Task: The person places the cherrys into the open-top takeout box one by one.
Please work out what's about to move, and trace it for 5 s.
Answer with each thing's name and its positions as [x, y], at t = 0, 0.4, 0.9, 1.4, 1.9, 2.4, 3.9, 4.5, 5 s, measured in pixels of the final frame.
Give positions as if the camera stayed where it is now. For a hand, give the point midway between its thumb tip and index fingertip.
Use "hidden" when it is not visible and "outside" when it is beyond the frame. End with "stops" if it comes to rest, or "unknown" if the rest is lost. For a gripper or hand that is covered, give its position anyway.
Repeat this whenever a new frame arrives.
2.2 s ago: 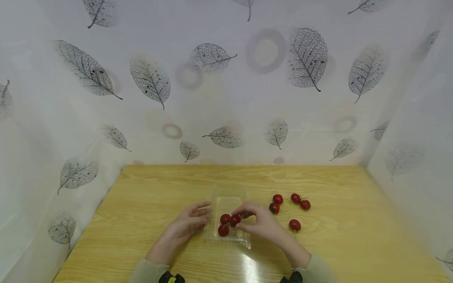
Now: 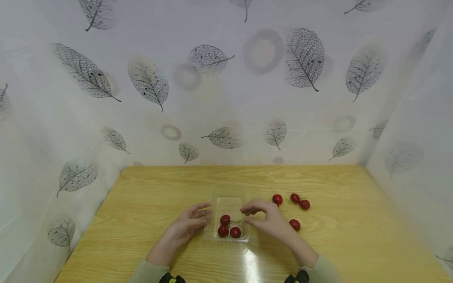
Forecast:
right hand: [242, 216] [253, 212] [268, 211] [281, 209] [292, 211] [296, 216] [295, 225] stops

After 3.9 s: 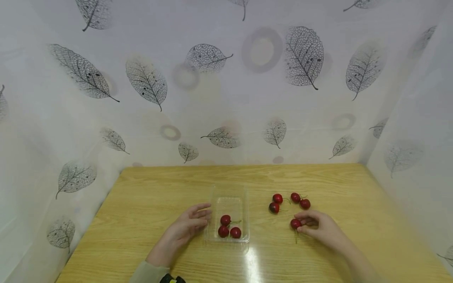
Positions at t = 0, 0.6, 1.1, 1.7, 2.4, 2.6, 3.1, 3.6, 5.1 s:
dark red cherry: [296, 224] [295, 224] [295, 222] [290, 219] [280, 215] [277, 213] [267, 208] [257, 204] [234, 210]
right hand: [296, 224] [295, 225] [295, 224] [291, 220] [279, 215] [277, 213] [267, 208] [257, 204] [233, 211]

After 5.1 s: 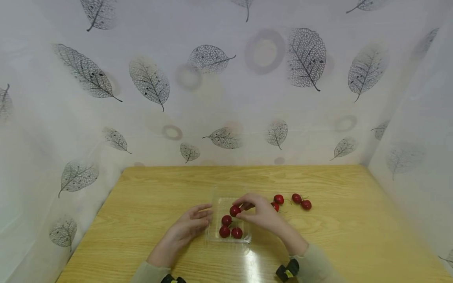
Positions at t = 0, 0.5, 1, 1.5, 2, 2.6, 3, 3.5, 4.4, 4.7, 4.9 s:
right hand: [235, 211] [235, 216] [235, 219] [235, 218] [237, 212] [248, 206] [255, 205] [265, 203] [283, 200] [289, 200] [293, 200]

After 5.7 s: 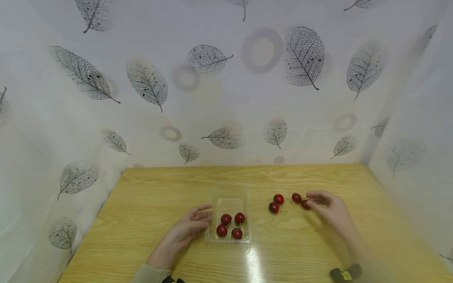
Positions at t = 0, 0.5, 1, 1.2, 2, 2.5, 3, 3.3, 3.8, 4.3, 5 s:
dark red cherry: [306, 204] [306, 204] [306, 204] [306, 204] [306, 204] [307, 204] [308, 203] [308, 202] [302, 200] [292, 198] [275, 195]
right hand: [307, 199] [311, 201] [311, 202] [311, 203] [308, 204] [307, 203] [309, 202] [308, 201] [302, 200] [292, 197] [276, 195]

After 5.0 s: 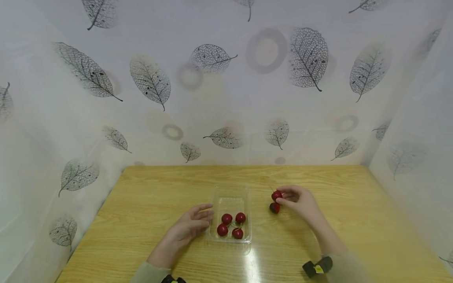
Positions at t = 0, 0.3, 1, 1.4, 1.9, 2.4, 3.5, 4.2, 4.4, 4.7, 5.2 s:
dark red cherry: [277, 196] [269, 196] [253, 198] [246, 201] [238, 204] [235, 207] [234, 212] [239, 204] stops
right hand: [277, 195] [269, 196] [254, 198] [245, 200] [238, 203] [234, 207] [233, 213] [236, 205] [238, 205] [246, 202] [257, 201]

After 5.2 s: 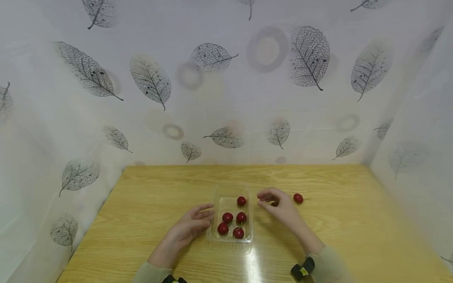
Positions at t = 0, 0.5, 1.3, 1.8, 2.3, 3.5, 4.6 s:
right hand: [258, 200] [271, 199] [287, 195] [292, 194] [298, 193] [298, 197] [298, 198]

